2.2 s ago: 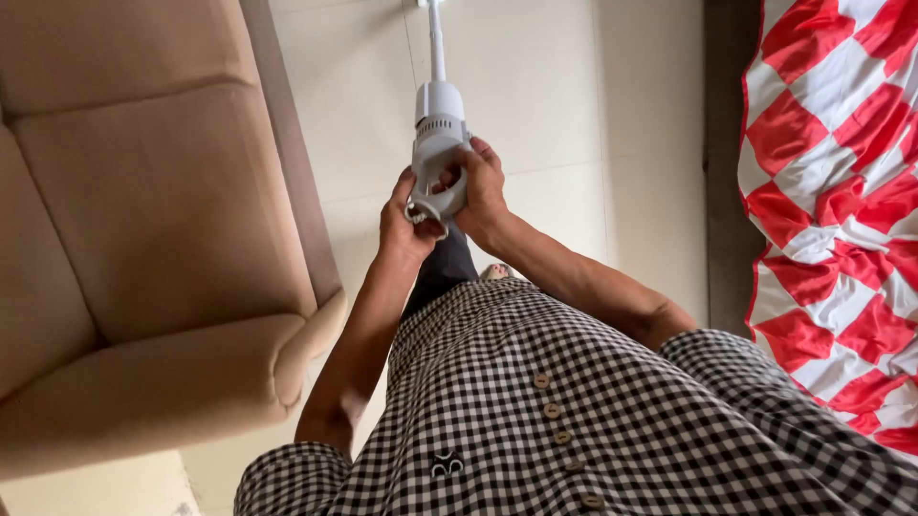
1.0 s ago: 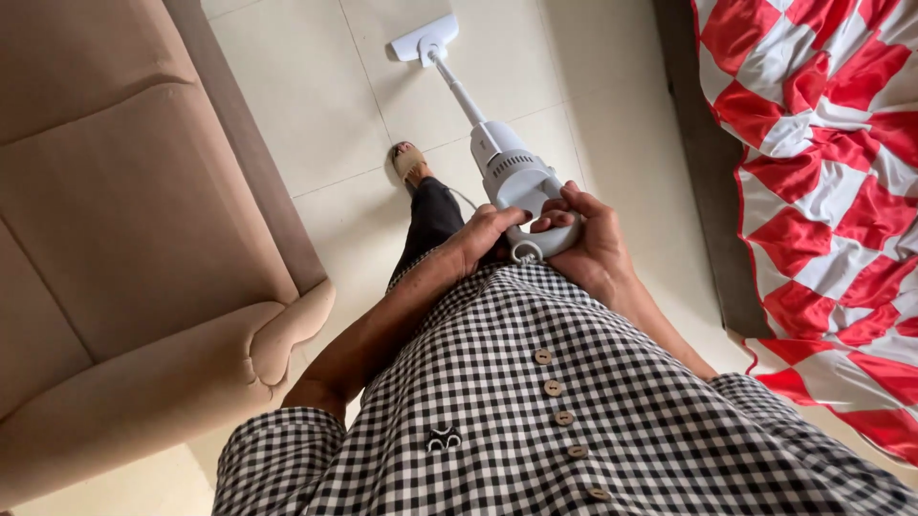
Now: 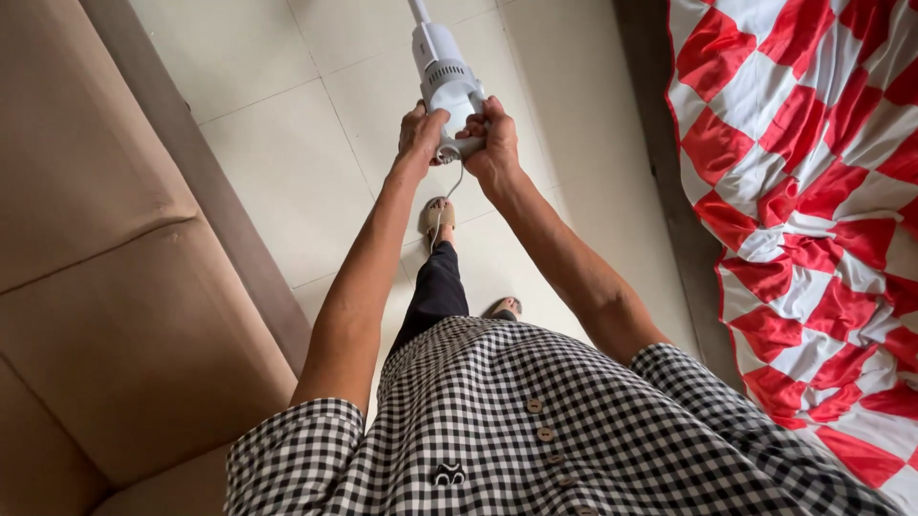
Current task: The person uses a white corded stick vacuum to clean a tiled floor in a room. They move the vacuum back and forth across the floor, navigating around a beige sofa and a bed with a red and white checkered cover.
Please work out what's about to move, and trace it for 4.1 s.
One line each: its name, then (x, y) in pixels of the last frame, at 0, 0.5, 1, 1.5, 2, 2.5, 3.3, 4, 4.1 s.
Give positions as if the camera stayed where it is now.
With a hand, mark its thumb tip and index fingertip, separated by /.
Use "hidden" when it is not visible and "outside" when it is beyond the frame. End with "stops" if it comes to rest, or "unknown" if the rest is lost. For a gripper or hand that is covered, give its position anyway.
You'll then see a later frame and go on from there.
white corded stick vacuum: (440, 60) (562, 230) (653, 274) (644, 101) outside outside outside outside outside
left hand: (449, 115)/(437, 110) (572, 283)/(546, 267) (671, 322)/(615, 293) (658, 141)/(632, 151) (638, 11)/(634, 41) outside (567, 3)/(569, 29) (575, 29)/(554, 52) outside/(536, 11)
right hand: (486, 103)/(488, 104) (606, 272)/(604, 277) (706, 316)/(707, 323) (707, 140)/(711, 147) (669, 7)/(675, 7) outside outside (575, 15)/outside outside

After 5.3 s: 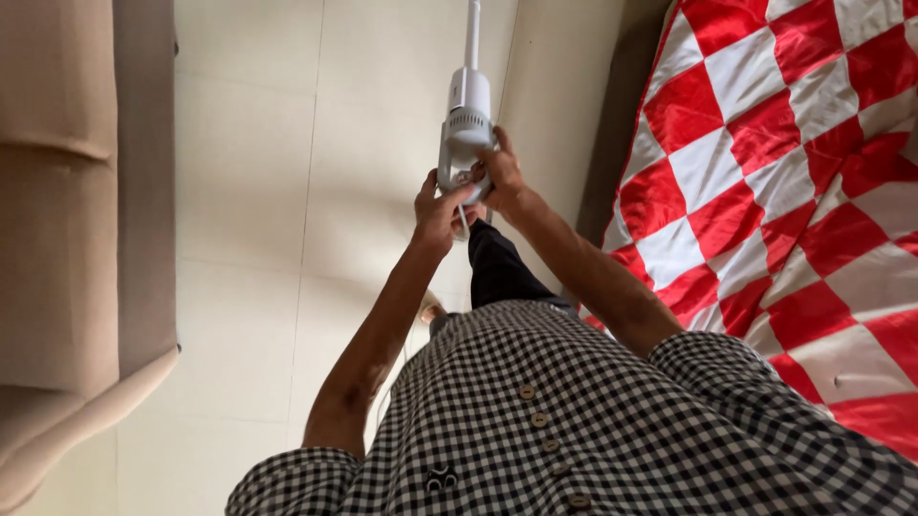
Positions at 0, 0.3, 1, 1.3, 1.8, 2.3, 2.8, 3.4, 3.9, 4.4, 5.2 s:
white corded stick vacuum: (469, 103) (429, 231) (434, 113) outside (426, 1) (349, 225) (313, 252) (314, 19) outside (228, 229) (172, 214)
left hand: (475, 182)/(435, 171) (432, 321)/(396, 294) (446, 187)/(405, 183) (469, 55)/(452, 59) (443, 74)/(426, 73) (347, 310)/(324, 289) (306, 342)/(287, 316) (310, 79)/(295, 90) (293, 71)/(295, 78) (208, 314)/(207, 296) (140, 299)/(149, 281)
right hand: (477, 150)/(499, 125) (435, 279)/(458, 250) (452, 160)/(472, 137) (474, 43)/(485, 25) (452, 58)/(460, 36) (368, 266)/(394, 234) (344, 282)/(367, 252) (350, 65)/(376, 47) (330, 58)/(332, 39) (252, 271)/(286, 238) (202, 255)/(246, 223)

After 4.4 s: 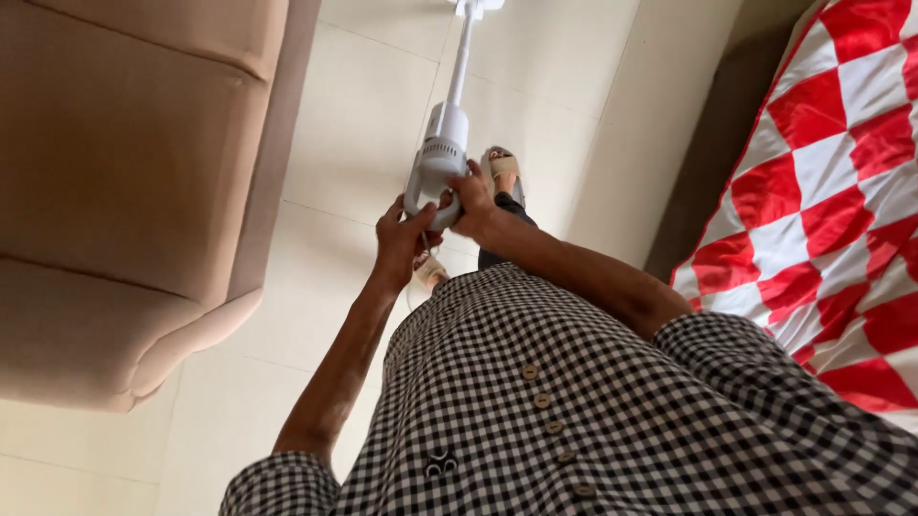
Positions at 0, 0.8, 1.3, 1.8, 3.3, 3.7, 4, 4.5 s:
white corded stick vacuum: (445, 135) (410, 109) outside outside outside outside (343, 19) (307, 155)
left hand: (434, 203)/(407, 198) (396, 171)/(374, 169) outside (425, 10)/(418, 18) outside outside (320, 86)/(311, 94) (248, 224)/(247, 213)
right hand: (448, 182)/(472, 161) (415, 156)/(444, 139) outside outside/(439, 1) outside outside (352, 76)/(356, 87) (300, 206)/(303, 216)

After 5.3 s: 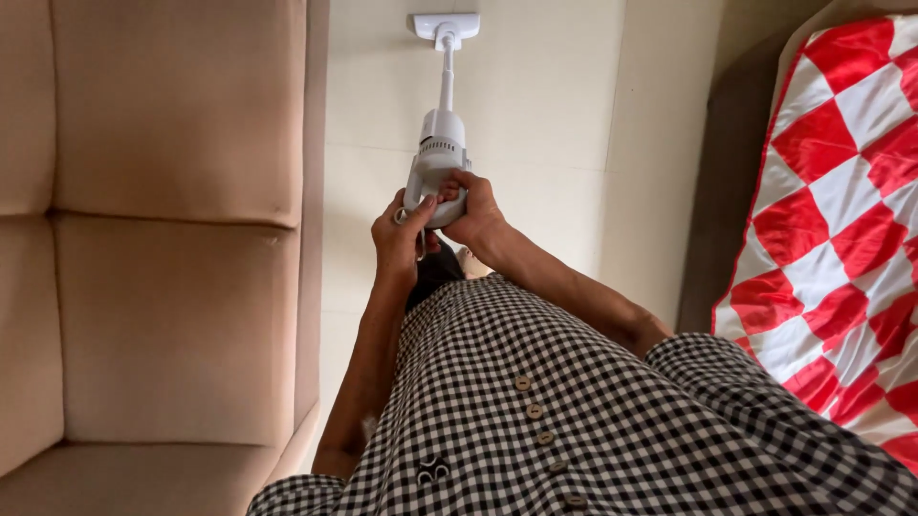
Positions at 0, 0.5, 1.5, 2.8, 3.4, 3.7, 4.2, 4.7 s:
white corded stick vacuum: (442, 136) outside (464, 4) outside (527, 30) outside (552, 49) (590, 29)
left hand: (433, 194)/(407, 193) outside/(410, 12) (442, 57)/(459, 90) (443, 28)/(451, 57) (497, 65)/(502, 90) outside (515, 99)/(518, 113) (549, 77)/(551, 94)
right hand: (451, 173)/(454, 181) (459, 15)/(456, 16) (486, 64)/(471, 68) (484, 50)/(468, 53) (533, 90)/(519, 88) outside/(558, 2) (563, 100)/(548, 113) (600, 68)/(585, 77)

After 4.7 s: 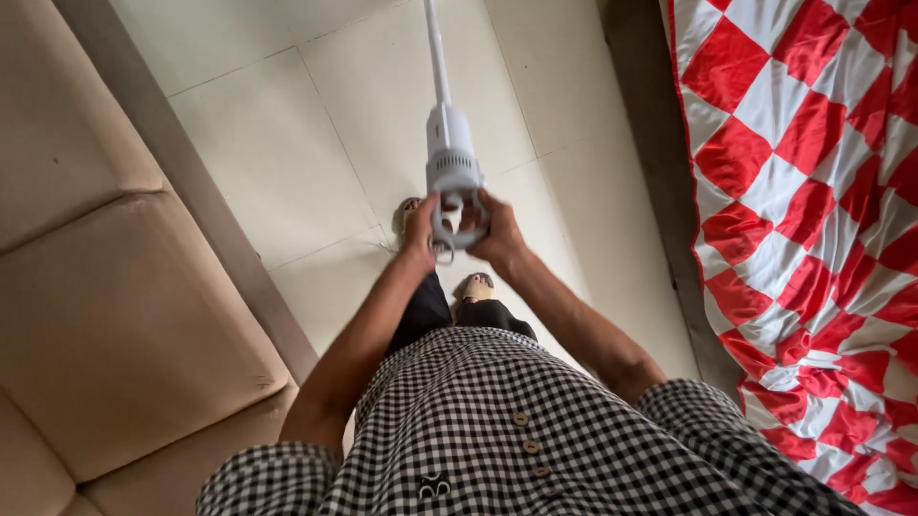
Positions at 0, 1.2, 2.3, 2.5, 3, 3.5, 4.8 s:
white corded stick vacuum: (450, 140) (534, 301) (666, 377) (697, 405) (690, 275) (671, 198) (707, 344)
left hand: (436, 192)/(446, 201) (480, 323)/(487, 339) (656, 403)/(663, 423) (681, 425)/(685, 443) (678, 295)/(686, 313) (665, 209)/(683, 230) (720, 366)/(715, 372)
right hand: (478, 186)/(468, 202) (530, 354)/(522, 368) (723, 440)/(719, 439) (769, 483)/(762, 450) (753, 321)/(750, 316) (715, 212)/(713, 221) (756, 374)/(759, 386)

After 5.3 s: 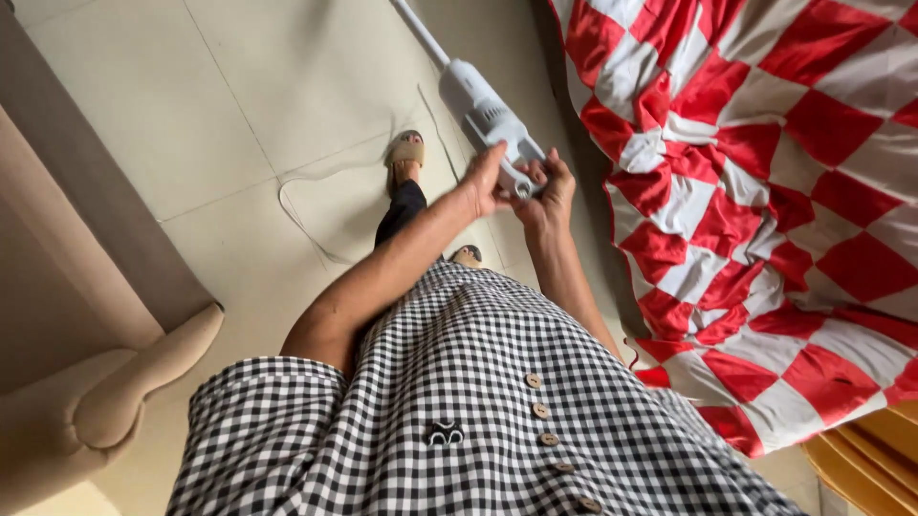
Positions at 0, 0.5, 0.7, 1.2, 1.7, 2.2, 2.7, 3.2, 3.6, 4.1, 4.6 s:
white corded stick vacuum: (475, 97) (524, 229) (486, 168) (449, 55) (571, 270) (582, 215) (549, 30) (632, 228) (683, 363) (632, 259) (633, 359)
left hand: (507, 139)/(511, 157) (563, 281)/(554, 290) (515, 215)/(516, 236) (478, 106)/(470, 128) (603, 323)/(583, 328) (604, 258)/(585, 275) (561, 67)/(547, 95) (659, 277)/(633, 285) (727, 414)/(711, 424) (650, 291)/(630, 292) (644, 395)/(637, 399)
right hand: (549, 152)/(546, 153) (593, 303)/(602, 291) (550, 230)/(555, 228) (519, 111)/(512, 125) (636, 337)/(635, 347) (638, 277)/(636, 292) (597, 84)/(590, 95) (678, 287)/(675, 298) (757, 433)/(760, 449) (673, 304)/(668, 309) (678, 406)/(666, 405)

